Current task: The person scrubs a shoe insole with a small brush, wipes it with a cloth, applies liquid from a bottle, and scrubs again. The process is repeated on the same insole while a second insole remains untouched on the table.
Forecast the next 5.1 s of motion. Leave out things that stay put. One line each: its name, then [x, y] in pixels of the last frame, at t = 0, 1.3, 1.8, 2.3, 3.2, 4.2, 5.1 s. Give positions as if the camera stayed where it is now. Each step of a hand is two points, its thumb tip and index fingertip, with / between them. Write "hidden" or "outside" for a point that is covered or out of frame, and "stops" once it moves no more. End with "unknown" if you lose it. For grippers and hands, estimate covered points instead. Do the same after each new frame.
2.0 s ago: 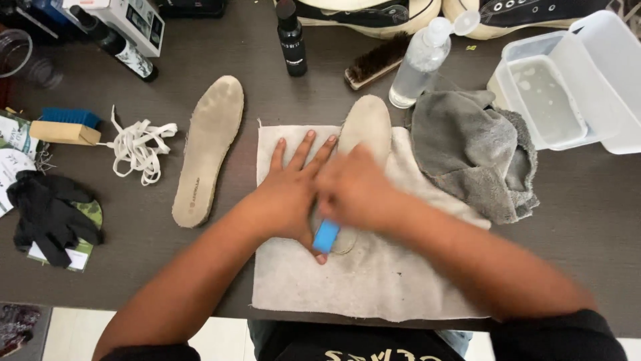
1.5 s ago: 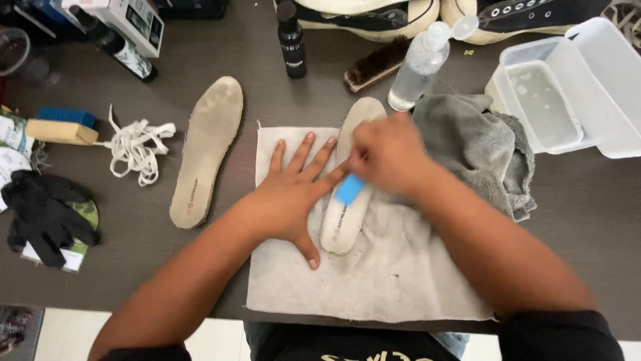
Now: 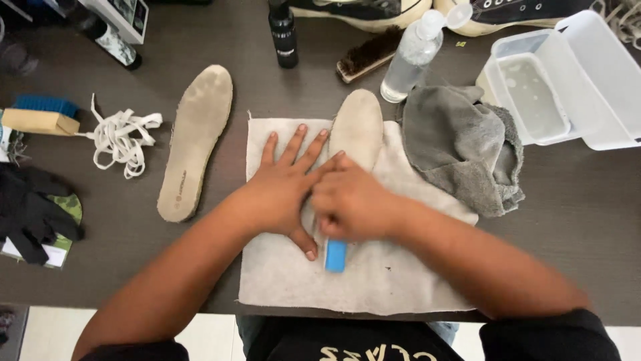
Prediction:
small red and blue brush: [337, 244] [342, 232] [358, 190] [345, 224] [324, 221] [328, 211] [318, 235]
left hand: [317, 268]/[340, 155] [330, 256]/[342, 155] [331, 258]/[344, 153] [328, 259]/[345, 154] [316, 264]/[340, 156] [302, 269]/[339, 157] [301, 271]/[342, 157]
right hand: [315, 221]/[330, 216] [336, 203]/[341, 201] [358, 162]/[366, 159] [340, 201]/[345, 199] [322, 187]/[325, 190] [323, 191]/[316, 189] [313, 205]/[320, 204]

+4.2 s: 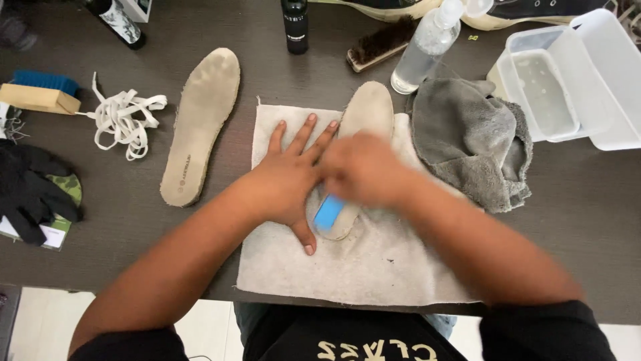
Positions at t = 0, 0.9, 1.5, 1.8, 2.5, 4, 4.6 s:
small red and blue brush: [334, 202] [323, 225] [321, 218] [330, 211] [334, 238] [344, 215] [355, 201]
left hand: [306, 259]/[348, 147] [305, 261]/[350, 147] [303, 263]/[344, 147] [303, 261]/[346, 155] [306, 262]/[350, 148] [315, 261]/[352, 156] [332, 251]/[353, 153]
right hand: [330, 181]/[323, 179] [320, 195]/[327, 194] [322, 197]/[326, 190] [332, 192]/[328, 185] [328, 211]/[337, 207] [342, 188]/[340, 186] [359, 175]/[357, 170]

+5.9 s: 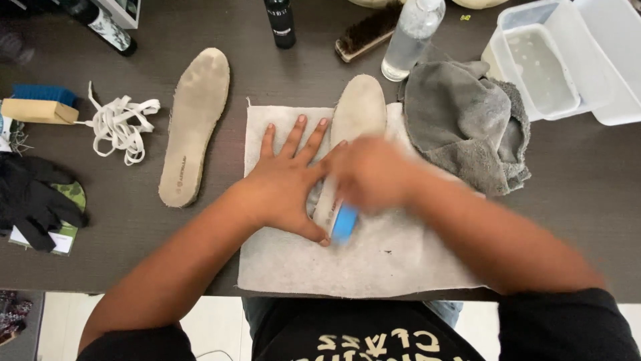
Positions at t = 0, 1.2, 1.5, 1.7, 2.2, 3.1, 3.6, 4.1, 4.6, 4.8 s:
beige shoe insole: [352, 154] [350, 158] [352, 159] [350, 154] [312, 155] [319, 180] [314, 151] [317, 159] stops
small red and blue brush: [348, 211] [428, 161] [411, 179] [416, 189] stops
gray fluffy cloth: [467, 123] [467, 123] [467, 123] [467, 123] [462, 111] [315, 126] [314, 166] [323, 232] [338, 249] [403, 118]
left hand: [324, 248]/[347, 144] [334, 145]/[329, 105] [357, 104]/[348, 67] [350, 88]/[349, 83] [288, 94]/[266, 106] [284, 115]/[280, 116] [301, 108]/[280, 114] [301, 108]/[280, 114] [298, 106]/[289, 115] [301, 106]/[291, 115]
right hand: [341, 188]/[345, 186] [430, 178]/[436, 172] [409, 201]/[415, 194] [464, 163]/[493, 125] [490, 143]/[508, 121] [299, 160]/[299, 110] [295, 199]/[301, 169] [314, 277]/[311, 253] [353, 267]/[339, 254] [435, 110]/[432, 103]

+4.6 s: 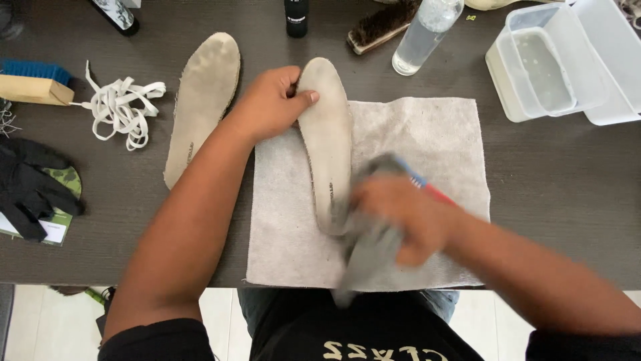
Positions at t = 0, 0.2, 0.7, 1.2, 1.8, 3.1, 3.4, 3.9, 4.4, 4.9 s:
beige shoe insole: [327, 145] [329, 146] [324, 150] [327, 146] [328, 138] [342, 136] [343, 139] [341, 139] [342, 147] [343, 145]
gray fluffy cloth: [369, 231] [443, 99] [307, 151] [325, 232] [507, 153] [433, 117] stops
clear flip-top bottle: [427, 31] [427, 31] [427, 31] [427, 31] [427, 31] [427, 31] [427, 31] [427, 31] [427, 21] [481, 55]
left hand: [313, 94]/[303, 102] [316, 94]/[306, 102] [310, 97]/[292, 103] [315, 93]/[295, 101] [313, 76]/[319, 81] [326, 100]/[333, 90] [327, 110]/[322, 85] [326, 117]/[330, 103] [329, 136]/[343, 116] [327, 134]/[347, 120]
right hand: [379, 250]/[360, 239] [467, 95]/[465, 88] [300, 165]/[306, 139] [318, 261]/[312, 228] [521, 178]/[532, 145] [628, 185]/[603, 191] [544, 175]/[543, 196] [456, 144]/[463, 141] [414, 38]/[448, 7] [458, 70]/[496, 13]

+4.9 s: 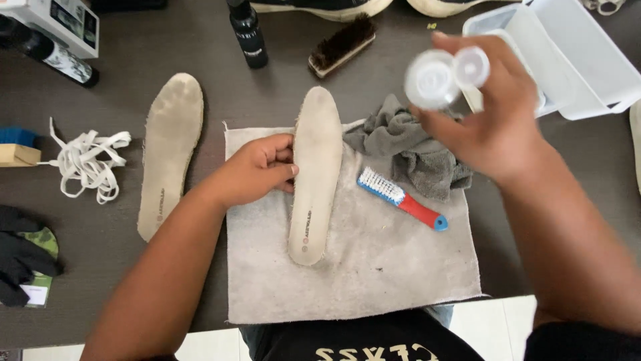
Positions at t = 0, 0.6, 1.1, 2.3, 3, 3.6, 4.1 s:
clear flip-top bottle: [437, 80] [461, 166] [447, 163] [433, 157] [427, 150] [423, 145] [420, 142]
right hand: [416, 97]/[442, 43] [454, 164]/[455, 143] [464, 165]/[438, 148] [454, 157]/[415, 142] [442, 148]/[406, 137] [444, 146]/[402, 131] [438, 142]/[400, 128]

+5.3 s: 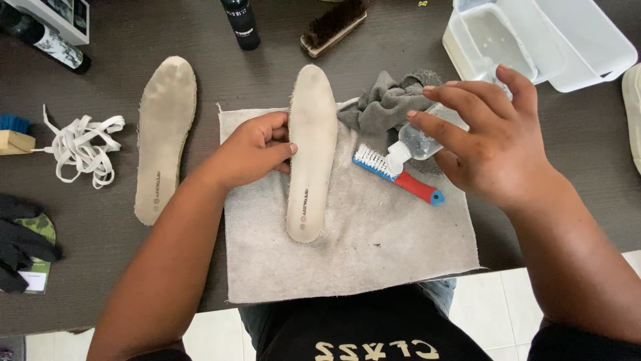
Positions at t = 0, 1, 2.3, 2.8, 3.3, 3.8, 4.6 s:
small red and blue brush: [398, 176] [398, 176] [400, 174] [403, 176] [572, 22] [511, 35] [555, 28]
clear flip-top bottle: [436, 128] [457, 34] [420, 23] stops
right hand: [452, 127]/[414, 118] [439, 61]/[462, 18] [407, 155]/[420, 148] [413, 187]/[415, 169] [581, 43]/[577, 30] [523, 50]/[518, 45] [557, 46]/[563, 49]

